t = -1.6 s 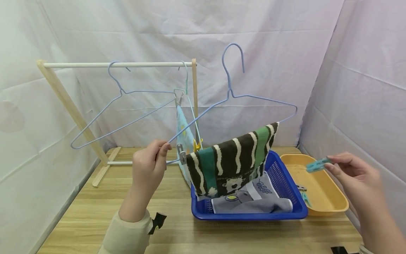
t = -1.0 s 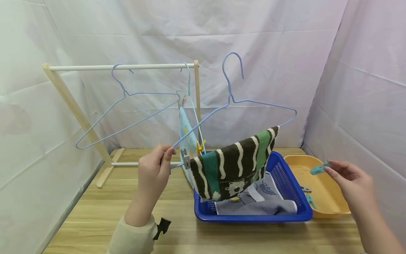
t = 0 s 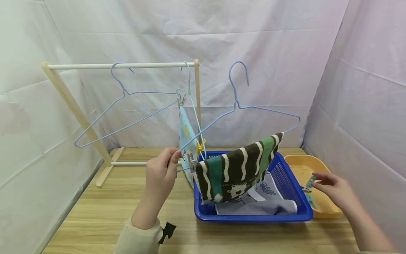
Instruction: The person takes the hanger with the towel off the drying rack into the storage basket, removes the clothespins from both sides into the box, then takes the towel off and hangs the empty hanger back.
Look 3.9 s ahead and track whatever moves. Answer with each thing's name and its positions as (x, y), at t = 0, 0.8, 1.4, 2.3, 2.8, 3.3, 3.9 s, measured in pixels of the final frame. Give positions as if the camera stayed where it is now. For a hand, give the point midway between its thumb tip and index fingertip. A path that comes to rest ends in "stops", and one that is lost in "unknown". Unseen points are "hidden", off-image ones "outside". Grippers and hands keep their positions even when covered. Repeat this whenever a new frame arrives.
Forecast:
teal clothespin: (311, 181) (308, 189) (307, 198) (307, 198) (307, 198) hidden hidden
right hand: (314, 181) (310, 189) (311, 189) (305, 173) (291, 168) (279, 171) (259, 176)

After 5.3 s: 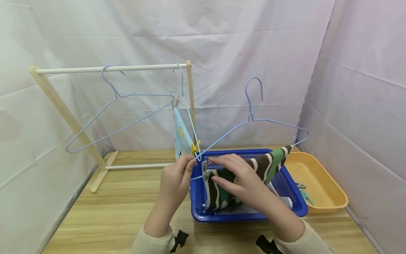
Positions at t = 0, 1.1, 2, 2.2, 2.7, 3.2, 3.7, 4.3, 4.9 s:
blue wire hanger: (251, 120) (255, 123) (260, 124) (259, 124) (260, 124) (259, 123) (259, 123) (252, 121) (247, 121)
green and brown striped towel: (254, 169) (258, 172) (263, 172) (263, 172) (264, 171) (266, 170) (239, 190) (240, 187) (241, 184)
gray clothespin: (205, 171) (207, 172) (210, 172) (210, 172) (213, 174) (214, 172) (214, 172) (220, 171) (237, 169)
right hand: (211, 171) (207, 169) (210, 169) (210, 171) (213, 169) (216, 167) (218, 167) (225, 166) (243, 165)

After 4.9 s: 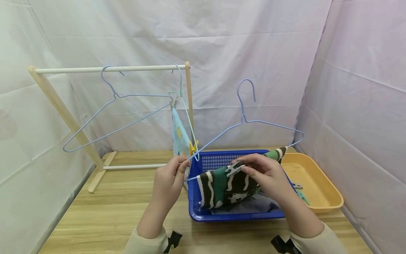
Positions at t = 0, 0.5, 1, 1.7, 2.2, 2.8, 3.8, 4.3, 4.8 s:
blue wire hanger: (244, 121) (240, 121) (238, 120) (230, 119) (225, 118) (224, 117) (227, 118) stops
green and brown striped towel: (237, 183) (237, 183) (237, 182) (234, 178) stops
gray clothespin: (234, 169) (245, 166) (258, 164) (274, 165) (283, 166) (294, 170) (302, 181) (304, 183) (308, 185)
left hand: (187, 164) (184, 166) (183, 166) (178, 166) (175, 167) stops
right hand: (240, 165) (252, 162) (266, 162) (283, 164) (293, 166) (303, 168) (310, 178) (311, 181) (311, 182)

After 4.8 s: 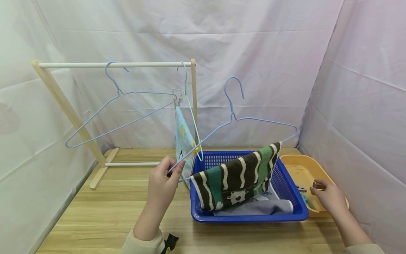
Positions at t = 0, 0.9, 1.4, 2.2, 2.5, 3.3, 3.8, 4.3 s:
blue wire hanger: (233, 120) (233, 115) (235, 112) (236, 110) (236, 111) (244, 114) (254, 122) (257, 124)
left hand: (179, 169) (179, 166) (180, 164) (181, 163) (180, 163) (184, 168) (188, 174) (190, 177)
right hand: (315, 186) (310, 177) (296, 170) (271, 170) (267, 169) (257, 166) stops

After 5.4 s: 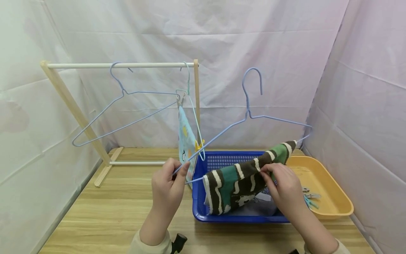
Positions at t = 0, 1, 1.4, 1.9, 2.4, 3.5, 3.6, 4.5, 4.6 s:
blue wire hanger: (248, 117) (220, 107) (216, 107) (214, 107) (209, 107) (190, 97) (190, 97) (193, 106) (190, 107)
green and brown striped towel: (246, 181) (244, 169) (244, 168) (244, 167) (241, 166) (242, 188) (242, 188) (239, 190) (239, 190)
left hand: (183, 170) (169, 165) (167, 165) (165, 165) (162, 165) (153, 164) (153, 164) (146, 173) (143, 174)
right hand: (263, 172) (263, 172) (269, 176) (275, 178) (277, 179) (276, 184) (276, 185) (269, 183) (266, 181)

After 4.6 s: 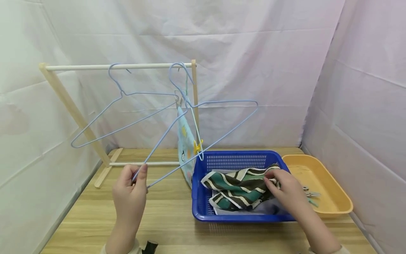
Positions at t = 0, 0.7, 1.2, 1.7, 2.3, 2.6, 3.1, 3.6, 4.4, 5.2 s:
blue wire hanger: (188, 107) (157, 111) (131, 115) (113, 117) (119, 114) (121, 108) (129, 97) (137, 92) (136, 91) (136, 89)
left hand: (142, 174) (110, 185) (92, 196) (83, 201) (88, 189) (92, 177) (100, 161) (108, 149) (105, 147) (109, 142)
right hand: (265, 180) (256, 177) (251, 180) (248, 180) (246, 178) (244, 177) (244, 177) (243, 176) stops

